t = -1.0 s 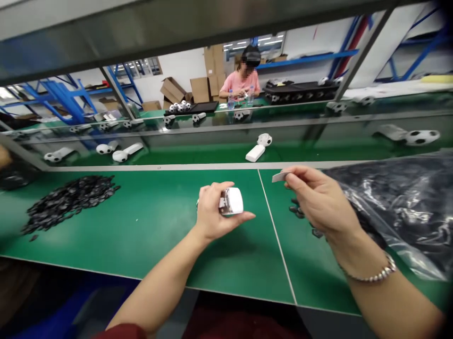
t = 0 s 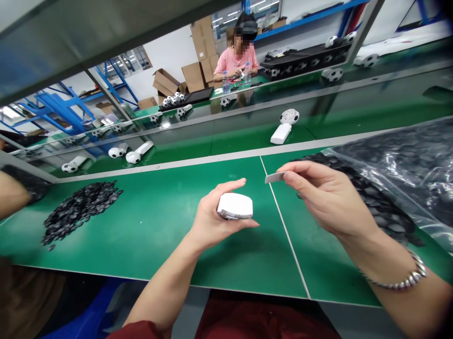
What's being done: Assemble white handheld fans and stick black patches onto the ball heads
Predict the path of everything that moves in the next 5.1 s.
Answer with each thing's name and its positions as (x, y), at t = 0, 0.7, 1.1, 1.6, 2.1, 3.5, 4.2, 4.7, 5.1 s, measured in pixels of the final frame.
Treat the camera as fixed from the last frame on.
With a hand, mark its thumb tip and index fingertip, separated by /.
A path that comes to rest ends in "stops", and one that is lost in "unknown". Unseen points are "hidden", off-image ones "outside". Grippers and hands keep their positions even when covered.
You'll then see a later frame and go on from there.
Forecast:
white handheld fan: (234, 206) (241, 214) (245, 216) (233, 212) (242, 217) (246, 216) stops
grey label sticker: (274, 177) (268, 205) (261, 214) (260, 187) (253, 197) (262, 217) (259, 218) stops
left hand: (258, 226)/(246, 186) (251, 212)/(248, 199) (253, 215)/(253, 201) (256, 214)/(246, 198) (260, 220)/(253, 205) (272, 224)/(256, 197) (270, 219)/(257, 199) stops
right hand: (282, 173)/(276, 173) (272, 193)/(270, 202) (264, 205)/(266, 211) (271, 182)/(260, 183) (259, 200)/(252, 200) (267, 212)/(274, 218) (264, 214)/(270, 220) stops

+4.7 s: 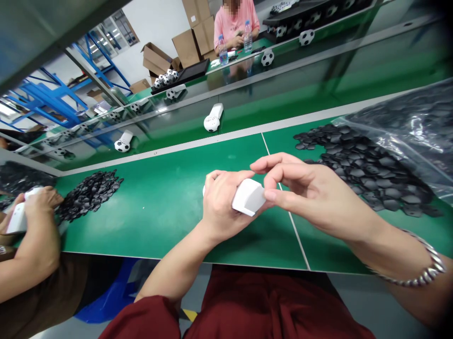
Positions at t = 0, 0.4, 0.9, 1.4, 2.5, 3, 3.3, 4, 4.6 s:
white handheld fan: (244, 197) (244, 197) (244, 198) (243, 198) (200, 182) (211, 181) (227, 187) (234, 184) (219, 179)
white handheld fan: (213, 118) (213, 118) (213, 118) (213, 118) (268, 98) (245, 170) (245, 166) stops
grey label sticker: (255, 199) (254, 200) (254, 200) (252, 201) (205, 182) (218, 181) (237, 188) (247, 185) (266, 157)
left hand: (268, 197)/(256, 177) (267, 198)/(256, 178) (267, 198)/(256, 179) (274, 204)/(255, 178) (219, 173)/(201, 159) (231, 174)/(213, 162) (236, 181)/(232, 169) (241, 181)/(241, 168) (234, 176)/(225, 166)
right hand: (262, 194)/(268, 201) (263, 195)/(269, 201) (260, 194)/(266, 199) (262, 182)/(269, 172) (259, 109)/(267, 99) (257, 185)/(246, 169) (247, 183)/(246, 168) (251, 183)/(254, 182) (278, 157)/(277, 147)

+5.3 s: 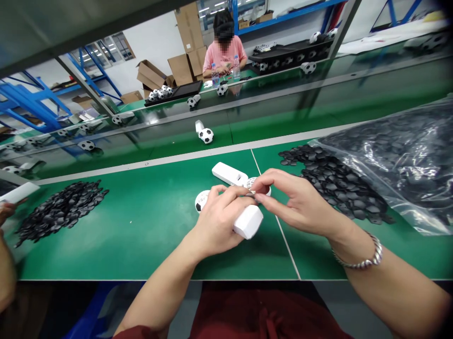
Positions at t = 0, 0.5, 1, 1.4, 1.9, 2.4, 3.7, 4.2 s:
white handheld fan: (241, 218) (236, 217) (232, 208) (232, 206) (237, 208) stops
grey label sticker: (252, 191) (248, 175) (264, 171) (251, 202) (250, 210) stops
left hand: (249, 217)/(257, 204) (256, 223)/(255, 202) (251, 211)/(248, 193) (242, 204)/(244, 190) (249, 205)/(249, 191) (249, 205)/(251, 192) stops
right hand: (260, 196)/(254, 196) (254, 184)/(254, 177) (270, 173)/(270, 173) (258, 196)/(261, 199) (256, 204)/(261, 208) (257, 205)/(260, 210) stops

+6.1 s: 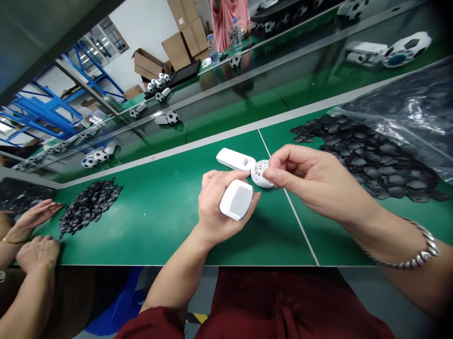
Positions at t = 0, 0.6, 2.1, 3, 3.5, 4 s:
white handheld fan: (236, 200) (228, 190) (243, 196) (250, 196) (253, 192) (247, 194)
grey label sticker: (241, 202) (234, 189) (253, 197) (256, 198) (257, 197) (253, 198)
left hand: (257, 196)/(251, 176) (256, 196)/(231, 165) (251, 187)/(246, 172) (252, 188)/(251, 174) (250, 186)/(249, 171) (247, 184)/(245, 169)
right hand: (259, 171)/(269, 178) (256, 197)/(247, 182) (256, 188)/(259, 189) (261, 188)/(268, 194) (261, 184)/(266, 191) (259, 198)/(270, 205)

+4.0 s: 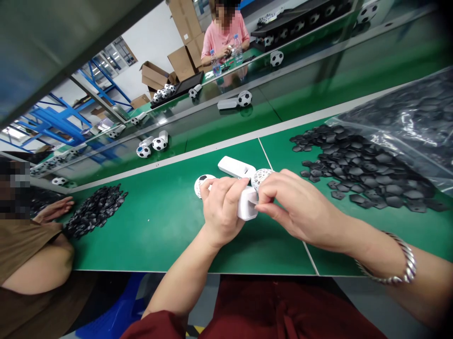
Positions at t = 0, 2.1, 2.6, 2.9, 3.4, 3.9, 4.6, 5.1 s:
white handheld fan: (243, 202) (191, 59) hidden hidden hidden hidden hidden hidden
white handheld fan: (246, 172) (246, 172) (241, 186) (238, 188) (235, 190) (236, 192) (240, 196) (242, 197)
black pentagon patch: hidden hidden hidden (314, 172) (273, 170) (277, 173) (262, 197) (262, 197)
left hand: (248, 190)/(245, 176) (251, 135)/(250, 116) (271, 203)/(253, 175) (269, 203)/(252, 171) (265, 199)/(250, 170) (265, 198)/(248, 171) (263, 200)/(250, 175) (263, 199)/(252, 178)
right hand: (258, 204)/(268, 211) (360, 140)/(349, 132) (338, 166)/(331, 167) (322, 169)/(315, 169) (274, 164)/(275, 164) (278, 175)/(281, 174) (264, 198)/(270, 193) (262, 199)/(262, 179)

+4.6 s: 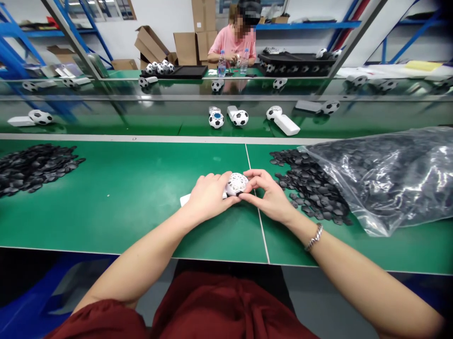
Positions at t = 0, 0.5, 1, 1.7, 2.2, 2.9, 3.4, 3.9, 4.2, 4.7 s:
white handheld fan: (219, 190) (221, 191) (220, 187) (219, 182) (218, 181) (219, 181) (219, 179) (226, 181) (230, 180) (233, 179)
black pentagon patch: (239, 194) (238, 195) (234, 199) (227, 192) (226, 194) (226, 192) (226, 192) hidden hidden hidden
black pentagon patch: hidden hidden (278, 180) (255, 183) (240, 195) (240, 196) (241, 194) (235, 201) stops
left hand: (238, 197)/(232, 174) (239, 196)/(233, 176) (224, 192)/(239, 177) (221, 194)/(235, 173) (244, 203)/(237, 175) (243, 200)/(237, 176) (243, 199)/(239, 177) (241, 210)/(243, 179) (238, 207)/(248, 182) (247, 212)/(249, 182)
right hand: (241, 195)/(246, 192) (239, 196)/(242, 179) (276, 172)/(279, 171) (256, 184)/(253, 183) (241, 195)/(245, 196) (242, 195)/(242, 182) (242, 193)/(239, 179) (261, 181)/(261, 179) (259, 181)/(253, 182) (252, 184)/(248, 183)

